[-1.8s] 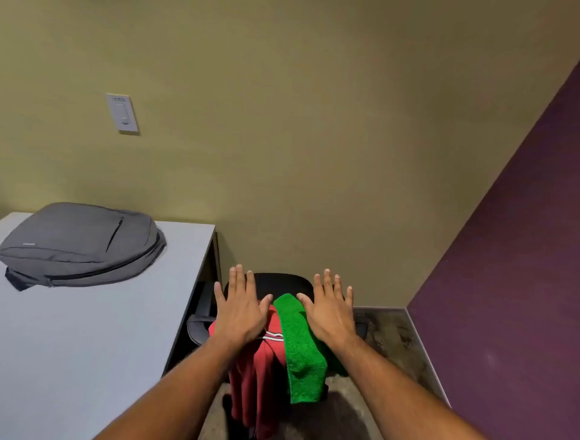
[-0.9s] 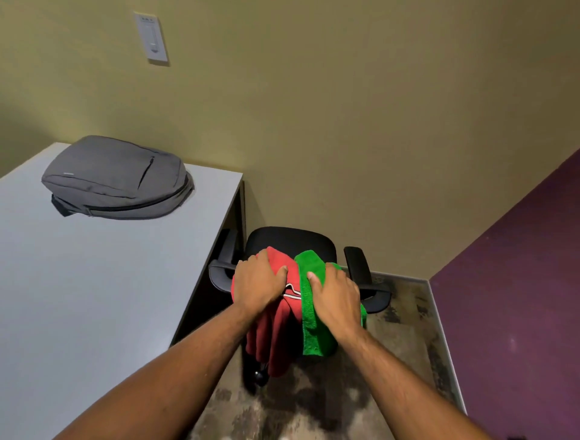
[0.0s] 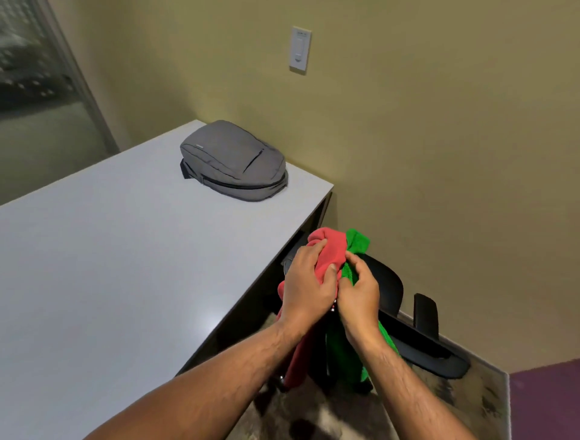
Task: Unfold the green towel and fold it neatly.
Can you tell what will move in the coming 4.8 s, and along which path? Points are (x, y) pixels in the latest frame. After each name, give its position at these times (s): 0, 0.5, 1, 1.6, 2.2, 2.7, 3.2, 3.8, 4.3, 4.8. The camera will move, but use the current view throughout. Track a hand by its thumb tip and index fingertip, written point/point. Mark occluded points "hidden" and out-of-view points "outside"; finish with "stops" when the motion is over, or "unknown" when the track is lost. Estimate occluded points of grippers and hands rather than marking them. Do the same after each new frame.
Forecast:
green towel: (346, 322) (260, 276) (135, 260) (59, 259) (27, 282) (35, 318) (83, 324) (92, 331) (103, 336) (108, 336)
red T-shirt: (313, 286) (209, 246) (58, 254) outside outside outside (22, 372) (26, 375) (44, 362) (44, 362)
left hand: (331, 264)/(322, 240) (241, 214)/(229, 191) (79, 194)/(60, 173) outside outside outside (55, 343)/(26, 330) (52, 335)/(44, 337) (57, 309)/(55, 301) (53, 312)/(57, 304)
right hand: (338, 276)/(341, 251) (256, 227)/(256, 196) (118, 208)/(101, 177) (18, 214)/outside outside outside (64, 345)/(44, 343) (101, 338)/(95, 334) (93, 315)/(91, 310) (101, 305)/(101, 296)

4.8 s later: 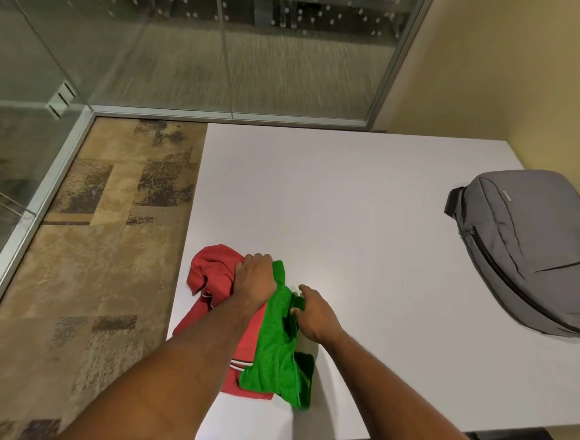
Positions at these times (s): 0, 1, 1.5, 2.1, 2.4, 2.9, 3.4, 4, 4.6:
green towel: (277, 337) (305, 299) (333, 275) (395, 137) (385, 193) (363, 258) (365, 282) (367, 278) (367, 278)
left hand: (263, 272)/(268, 264) (263, 209)/(275, 197) (280, 186)/(290, 182) (323, 83)/(335, 77) (315, 194)/(323, 190) (304, 309)/(311, 315) (312, 354)/(313, 353) (352, 299)/(345, 276) (342, 303)/(322, 277)
right hand: (295, 309)/(299, 293) (378, 286)/(375, 282) (424, 254)/(427, 257) (520, 146)/(514, 150) (469, 221)/(470, 222) (445, 314)/(439, 314) (441, 343)/(444, 343) (360, 300)/(357, 274) (390, 300)/(397, 278)

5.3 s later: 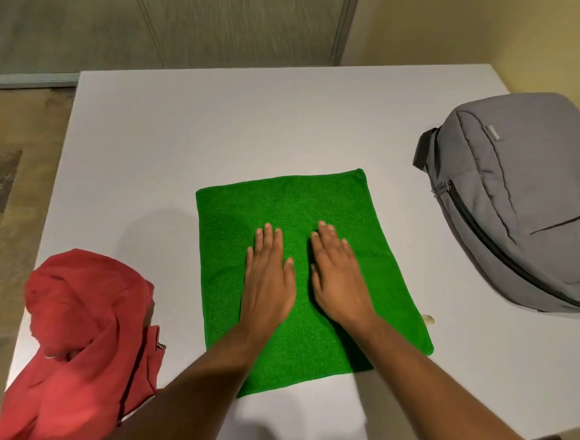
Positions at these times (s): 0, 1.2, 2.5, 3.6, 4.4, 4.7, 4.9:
green towel: (302, 274) (302, 274) (302, 274) (301, 279) (306, 297) (308, 301) (309, 305)
left hand: (287, 261)/(274, 229) (259, 221)/(243, 193) (222, 197)/(208, 177) (194, 254)/(203, 248) (215, 357)/(223, 350) (214, 363)/(222, 360) (214, 361)/(221, 357)
right hand: (317, 264)/(320, 233) (331, 214)/(340, 185) (340, 186)/(348, 165) (398, 234)/(393, 219) (426, 325)/(411, 306) (427, 340)/(418, 323) (426, 345)/(414, 335)

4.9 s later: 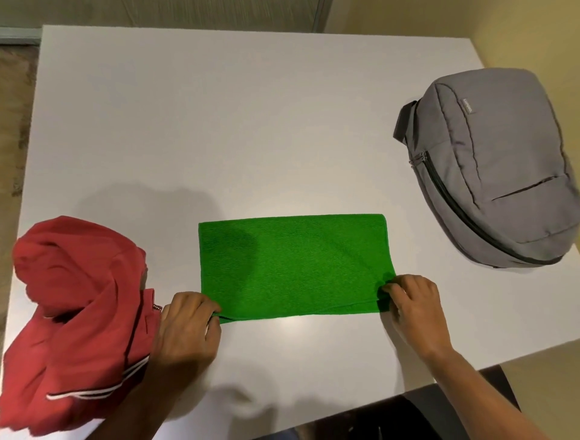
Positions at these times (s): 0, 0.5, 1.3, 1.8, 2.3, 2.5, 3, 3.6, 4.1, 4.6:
green towel: (296, 268) (295, 269) (296, 264) (296, 264) (296, 264) (296, 264) (296, 264) (296, 264) (295, 263) (303, 255)
left hand: (210, 318)/(216, 315) (206, 319)/(210, 317) (300, 255)/(293, 229) (287, 258)/(277, 225) (244, 235)/(219, 208) (267, 233)/(242, 203) (255, 240)/(231, 211) (234, 234)/(205, 210) (254, 258)/(234, 229) (280, 241)/(272, 212)
right hand: (399, 298)/(389, 290) (392, 305)/(391, 301) (294, 240)/(290, 234) (326, 252)/(342, 227) (347, 233)/(364, 210) (319, 224)/(327, 196) (323, 223)/(333, 199) (355, 218)/(368, 199) (372, 249)/(383, 259) (355, 223)/(364, 214)

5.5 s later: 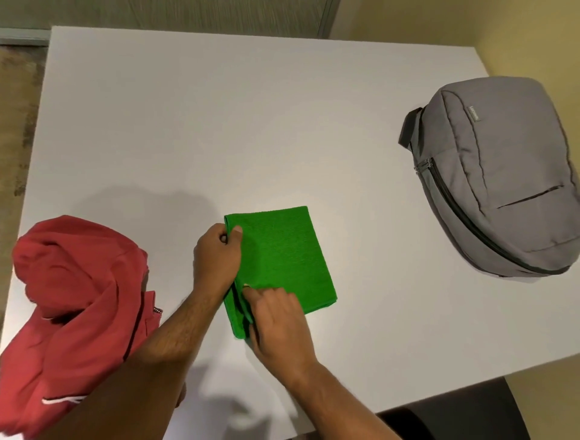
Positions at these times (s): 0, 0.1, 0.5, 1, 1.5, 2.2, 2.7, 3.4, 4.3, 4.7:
green towel: (276, 263) (276, 263) (271, 273) (265, 274) (263, 278) (263, 278) (263, 278) (265, 259) (270, 252) (270, 241)
left hand: (235, 226)/(235, 245) (236, 226)/(236, 244) (223, 237)/(218, 241) (215, 238)/(211, 232) (263, 254)/(262, 232) (261, 261)/(238, 229) (255, 274)/(237, 242) (279, 316)/(276, 282) (267, 299)/(266, 260) (236, 278)/(250, 238)
right hand: (254, 318)/(245, 291) (254, 322)/(246, 292) (245, 335)/(237, 309) (249, 332)/(227, 319) (279, 249)/(273, 229) (270, 241)/(294, 214) (272, 273)/(288, 244) (292, 273)/(292, 246) (314, 269)/(300, 257) (311, 234)/(307, 238)

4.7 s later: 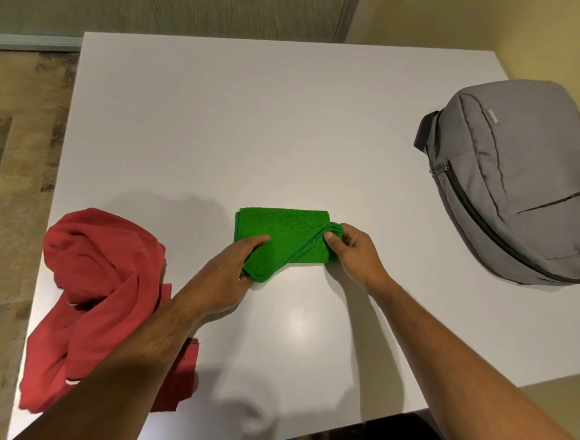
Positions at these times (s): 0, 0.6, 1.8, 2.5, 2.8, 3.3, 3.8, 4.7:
green towel: (284, 239) (284, 234) (282, 233) (282, 233) (282, 233) (284, 237) (314, 226) (440, 271)
left hand: (250, 275)/(264, 236) (246, 213)/(242, 229) (284, 234)/(279, 205) (277, 227)/(272, 200) (272, 226)/(272, 201) (263, 230)/(261, 203) (258, 240)/(252, 210) (255, 250)/(249, 217)
right hand: (325, 234)/(321, 238) (327, 218)/(333, 237) (296, 225)/(290, 211) (291, 228)/(293, 205) (285, 231)/(294, 205) (279, 252)/(275, 223) (305, 245)/(309, 217) (416, 269)/(443, 255)

